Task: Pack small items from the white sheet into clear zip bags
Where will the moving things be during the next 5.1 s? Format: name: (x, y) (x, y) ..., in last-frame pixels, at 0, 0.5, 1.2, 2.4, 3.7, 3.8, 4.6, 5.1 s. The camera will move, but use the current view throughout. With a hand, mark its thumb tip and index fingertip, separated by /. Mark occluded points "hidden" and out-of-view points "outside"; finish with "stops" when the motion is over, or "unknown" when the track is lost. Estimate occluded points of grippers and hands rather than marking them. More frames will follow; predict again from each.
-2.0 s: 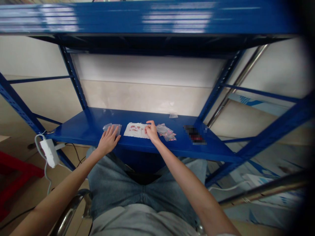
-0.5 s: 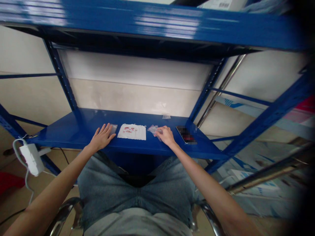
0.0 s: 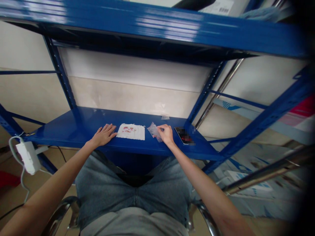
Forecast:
small clear zip bag: (154, 130) (141, 153) (137, 167) (136, 169) (137, 167) (138, 168) (139, 168) (140, 163)
left hand: (116, 134)/(116, 127) (136, 148)/(139, 153) (139, 163)/(140, 169) (136, 170)/(136, 172) (133, 168)/(132, 172) (135, 170)/(134, 173) (136, 175)/(136, 179) (135, 161)/(136, 161)
right hand: (159, 128)/(157, 128) (145, 147)/(141, 148) (138, 166)/(138, 165) (136, 167)/(138, 173) (142, 167)/(144, 171) (142, 167)/(144, 170) (140, 172)/(138, 162) (143, 165)/(140, 157)

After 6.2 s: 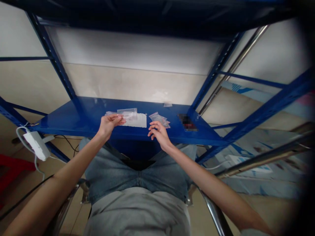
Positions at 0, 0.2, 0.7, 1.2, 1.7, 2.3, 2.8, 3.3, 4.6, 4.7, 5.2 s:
small clear zip bag: (127, 115) (131, 105) (137, 110) (139, 112) (139, 112) (138, 111) (139, 105) (137, 110) stops
left hand: (124, 117)/(122, 117) (128, 104)/(126, 104) (131, 110)/(135, 111) (134, 111)/(137, 113) (136, 111)/(139, 111) (135, 109)/(136, 109) (134, 100)/(133, 100) (133, 107)/(134, 109) stops
right hand: (151, 130)/(151, 124) (145, 118)/(143, 113) (147, 116)/(149, 110) (148, 116)/(150, 111) (148, 116)/(149, 111) (148, 116)/(149, 111) (147, 116)/(149, 111) (147, 116)/(148, 111) (144, 117)/(141, 116) stops

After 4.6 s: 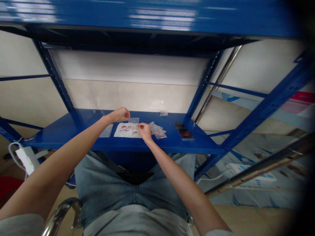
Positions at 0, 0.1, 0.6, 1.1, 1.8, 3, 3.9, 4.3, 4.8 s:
small clear zip bag: (133, 122) (133, 122) (134, 122) (134, 121) (101, 124) (107, 128) (108, 127) (109, 127) (102, 131)
small clear zip bag: hidden hidden hidden hidden hidden hidden hidden (151, 129) (157, 119)
left hand: (127, 119)/(129, 120) (127, 119)/(128, 120) (128, 120)/(129, 121) (130, 118)/(130, 120) (102, 130)/(100, 129) (100, 134)/(103, 131) (112, 131)/(113, 126) (110, 129)/(108, 119) (123, 145)/(125, 127)
right hand: (139, 127)/(136, 127) (139, 127)/(136, 127) (139, 127)/(137, 127) (140, 127)/(138, 124) (138, 128)/(136, 125) (139, 128)/(136, 128) (142, 126)/(138, 125) (151, 130)/(152, 127) (155, 120)/(152, 120)

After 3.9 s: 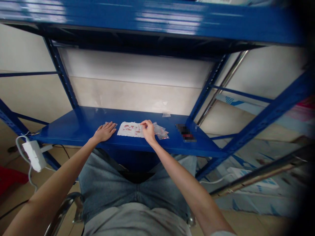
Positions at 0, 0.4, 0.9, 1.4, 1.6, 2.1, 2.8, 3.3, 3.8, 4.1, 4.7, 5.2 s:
small clear zip bag: hidden (154, 129) (161, 119) (140, 155) (139, 156) (138, 159) (136, 161) (138, 163) (138, 163) (140, 163) (141, 161) (144, 159)
left hand: (116, 129)/(116, 124) (114, 127)/(112, 117) (128, 143)/(131, 125) (135, 154)/(137, 153) (135, 155)/(136, 158) (137, 157)/(136, 160) (139, 164)/(138, 166) (135, 166)/(134, 169) (136, 166)/(136, 170) (135, 169)/(136, 172) (136, 168)/(136, 172) (135, 154)/(135, 148)
right hand: (145, 125)/(141, 125) (154, 130)/(155, 127) (159, 120)/(156, 120) (144, 156)/(143, 160) (143, 156)/(142, 159) (153, 151)/(152, 149) (141, 161)/(140, 164) (143, 164)/(144, 167) (142, 163)/(143, 166) (146, 164)/(144, 157) (146, 161)/(143, 152) (145, 158)/(146, 148)

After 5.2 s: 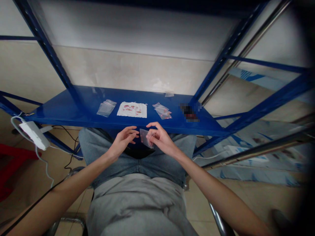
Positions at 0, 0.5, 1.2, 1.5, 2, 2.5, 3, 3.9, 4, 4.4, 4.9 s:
small clear zip bag: (146, 138) (146, 136) (146, 137) (133, 113) (129, 99) (137, 100) stops
left hand: (137, 134)/(137, 128) (140, 137)/(141, 136) (142, 143)/(142, 141) (130, 119)/(129, 118) (124, 101)/(124, 100) (131, 98)/(133, 100) (133, 98)/(135, 100) (134, 98)/(136, 98) (134, 97)/(135, 97) (131, 94)/(133, 97) (130, 96)/(131, 98)
right hand: (147, 136)/(148, 127) (149, 133)/(150, 125) (150, 133)/(151, 124) (153, 120)/(153, 115) (147, 107)/(147, 103) (147, 108)/(147, 105) stops

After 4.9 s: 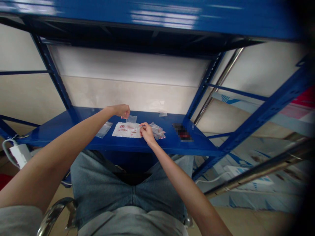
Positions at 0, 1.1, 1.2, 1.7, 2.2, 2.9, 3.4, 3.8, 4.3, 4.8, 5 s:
small clear zip bag: (131, 120) (130, 120) (130, 120) (129, 121) (128, 120) (100, 102) (102, 128) (114, 137) (110, 141) (104, 130) (103, 129)
left hand: (125, 117)/(126, 119) (123, 117)/(124, 118) (123, 117)/(124, 118) (121, 117)/(123, 119) (121, 116)/(123, 119) (97, 110)/(97, 110) (98, 132)/(99, 133) (107, 130)/(105, 137) (109, 146)/(115, 141) (97, 136)/(105, 132) (98, 133)/(105, 127)

